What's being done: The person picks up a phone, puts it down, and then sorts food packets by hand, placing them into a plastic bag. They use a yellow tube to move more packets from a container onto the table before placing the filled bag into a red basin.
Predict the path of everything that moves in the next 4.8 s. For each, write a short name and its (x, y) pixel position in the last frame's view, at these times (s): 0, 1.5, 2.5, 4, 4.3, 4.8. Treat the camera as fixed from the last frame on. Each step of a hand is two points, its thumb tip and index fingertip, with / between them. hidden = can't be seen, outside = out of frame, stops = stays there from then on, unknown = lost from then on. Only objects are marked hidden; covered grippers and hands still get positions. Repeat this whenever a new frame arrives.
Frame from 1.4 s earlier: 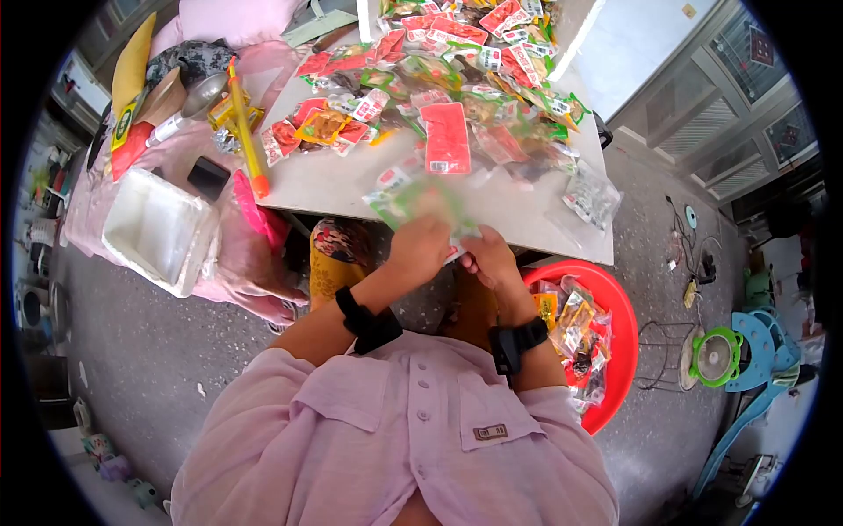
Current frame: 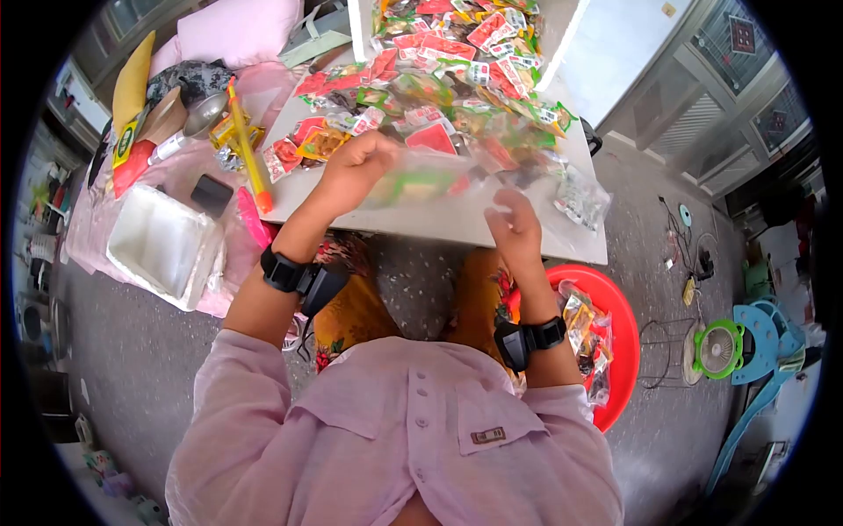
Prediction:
clear plastic bag of green snack packets: (428, 184) (547, 334) hidden hidden hidden hidden
left hand: (393, 160)/(396, 160) (380, 269)/(379, 266) (210, 222)/(203, 213) (182, 260)/(180, 261) (172, 251)/(171, 257) (301, 219)/(303, 223)
right hand: (487, 213)/(499, 192) (558, 359)/(558, 360) (484, 261)/(486, 256) (474, 265)/(474, 259) (476, 265)/(475, 259) (426, 243)/(427, 240)

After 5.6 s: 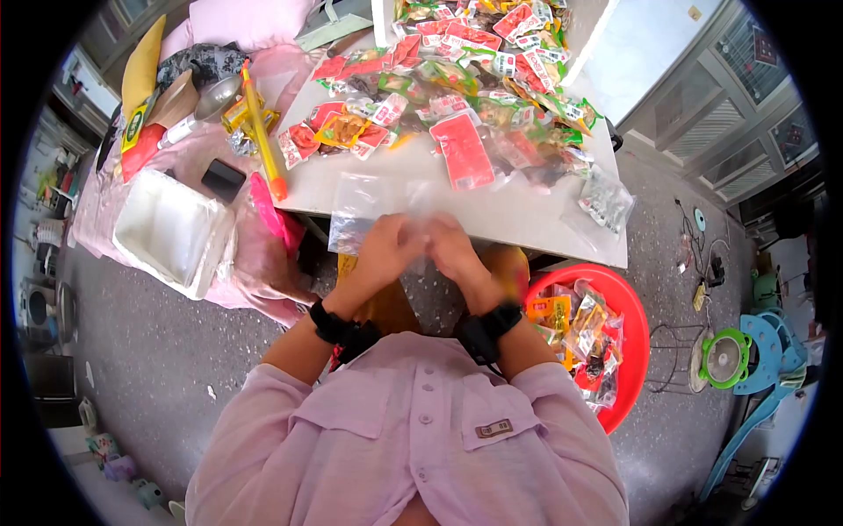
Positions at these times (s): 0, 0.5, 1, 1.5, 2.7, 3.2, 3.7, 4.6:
clear plastic bag: (375, 214) (373, 166) (380, 170) (382, 179) (433, 178) (430, 178) (430, 182) (427, 185)
red snack packet: (462, 151) (462, 151) (454, 144) (503, 191) (431, 181) stops
red snack packet: (516, 149) (516, 149) (516, 149) (516, 149) (516, 149) (515, 146) (527, 184) (499, 223)
left hand: (415, 234)/(406, 228) (392, 201)/(389, 197) (420, 206)/(417, 204) (428, 202)/(423, 201) (457, 215)/(458, 210) (449, 218)/(447, 216) (450, 216)/(449, 214) (497, 230)/(505, 217)
right hand: (424, 220)/(418, 220) (435, 196)/(438, 195) (466, 175)/(482, 167) (530, 204)/(527, 203) (473, 198)/(470, 194) (524, 159)/(525, 149) (553, 180)/(548, 175) (537, 254)/(528, 239)

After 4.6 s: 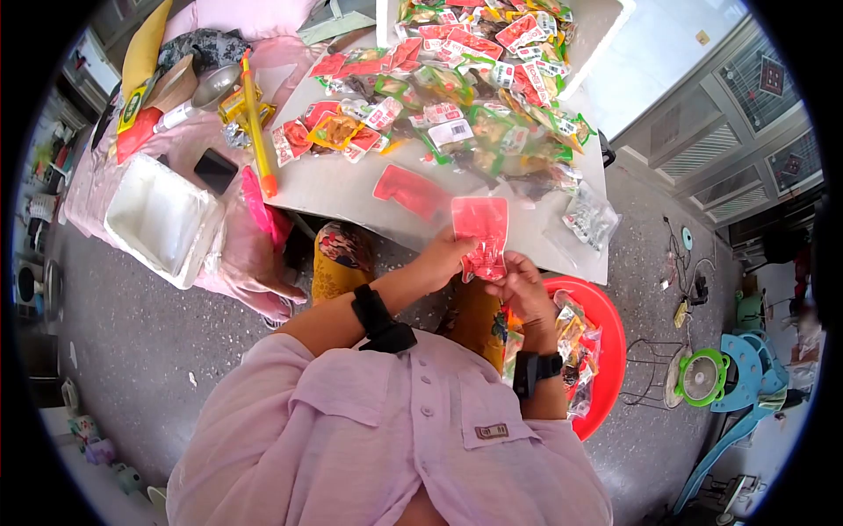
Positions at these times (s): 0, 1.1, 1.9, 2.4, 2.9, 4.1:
red snack packet: (481, 237) (481, 241) (404, 205) (390, 209) stops
red snack packet: (362, 141) (362, 141) (362, 141) (362, 141) (347, 141) (447, 256)
left hand: (478, 243)/(487, 231) (440, 230)/(436, 230) (444, 241)/(441, 238) (383, 168)/(378, 155) (350, 137)/(350, 133) (464, 227)/(466, 226)
right hand: (515, 269)/(508, 253) (499, 252)/(495, 250) (447, 226)/(445, 221) (462, 212)/(462, 204) (482, 223)/(482, 216) (490, 246)/(488, 232)

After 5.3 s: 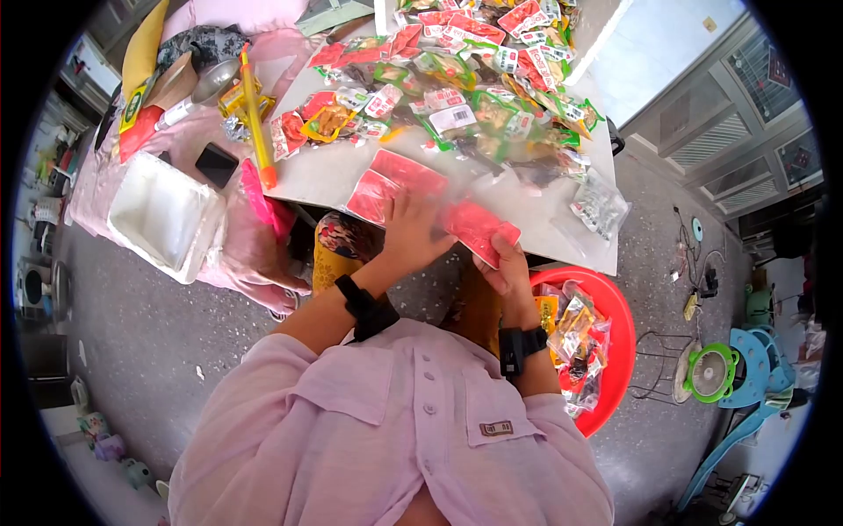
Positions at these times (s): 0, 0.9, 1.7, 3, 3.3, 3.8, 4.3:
clear plastic bag: (406, 195) (400, 198) (402, 200) (612, 344) (589, 377) (613, 391) (607, 389)
red snack packet: (479, 230) (430, 207) (395, 193) hidden hidden hidden hidden
left hand: (451, 238)/(437, 206) (437, 236)/(435, 229) (422, 257)/(428, 240) (385, 250)/(385, 249) (382, 263)/(382, 262) (388, 267)/(387, 264) (365, 245)/(367, 245)
right hand: (496, 234)/(493, 225) (450, 207)/(443, 202) (456, 216)/(454, 210) (616, 353)/(613, 353) (592, 379)/(590, 382) (611, 405)/(608, 405) (599, 400)/(599, 400)

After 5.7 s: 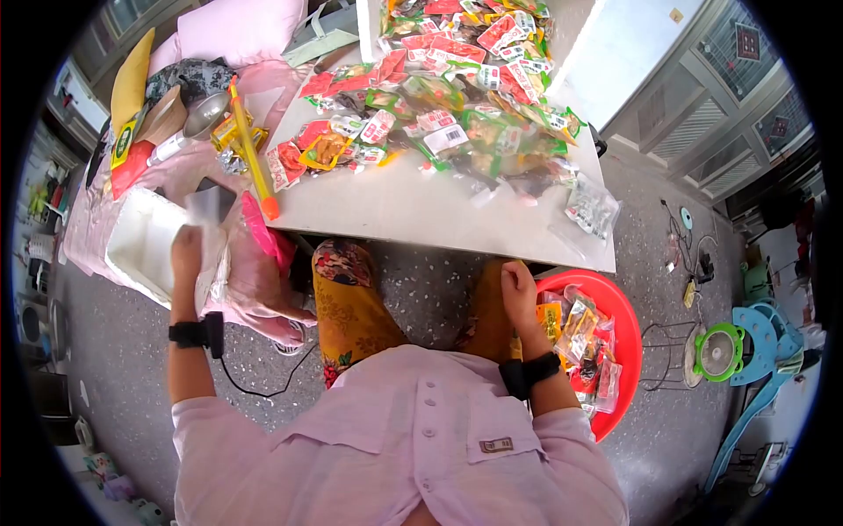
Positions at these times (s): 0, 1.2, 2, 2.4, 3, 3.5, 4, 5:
clear plastic bag: (205, 226) (411, 215) (400, 203) (404, 196) (399, 193) (398, 203) (410, 203) (410, 196)
clear packet of dark meat: (458, 154) (458, 154) (458, 154) (458, 154) (463, 153) (497, 229) (479, 237) (417, 192)
left hand: (197, 229)/(197, 235) (407, 210)/(401, 221) (414, 225)/(409, 220) (412, 219)/(418, 193) (428, 227)/(433, 209) (432, 220)/(429, 218) (455, 231)/(451, 231) (443, 230)/(440, 230)
right hand: (504, 274)/(506, 267) (436, 222)/(431, 227) (421, 225)/(419, 227) (461, 206)/(463, 204) (474, 184)/(480, 177) (527, 245)/(534, 229) (508, 234)/(508, 221) (505, 203)/(506, 202)

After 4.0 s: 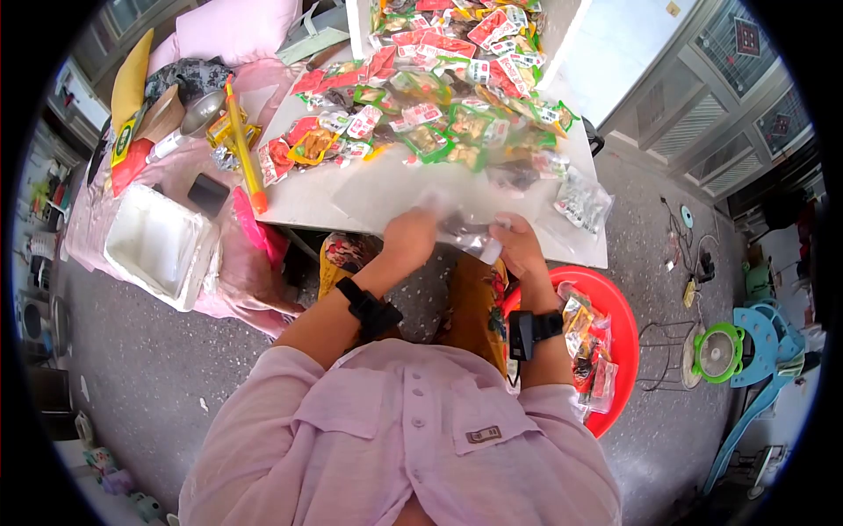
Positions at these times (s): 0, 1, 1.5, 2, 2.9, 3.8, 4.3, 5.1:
clear plastic bag: (386, 195) (389, 188) (387, 188) (388, 188) (397, 193) (405, 202) (396, 203) (382, 198)
clear packet of dark meat: (458, 229) (396, 184) (395, 184) (393, 184) (396, 186) (394, 189) (391, 188) (382, 184)
clear packet of dark meat: (512, 175) (512, 175) (511, 178) (477, 217) (488, 240) (412, 219) (389, 213) (371, 212)
left hand: (435, 223)/(431, 223) (425, 223)/(422, 222) (426, 222)/(424, 221) (440, 235)/(448, 233) (426, 237)/(418, 226) (437, 232)/(433, 232) (431, 237)/(428, 236) (424, 226)/(421, 225)
right hand: (491, 227)/(492, 214) (489, 196)/(490, 194) (514, 191)/(515, 194) (464, 251)/(470, 240) (518, 259)/(515, 253) (457, 225)/(452, 223) (442, 221)/(441, 228) (519, 171)/(518, 175)

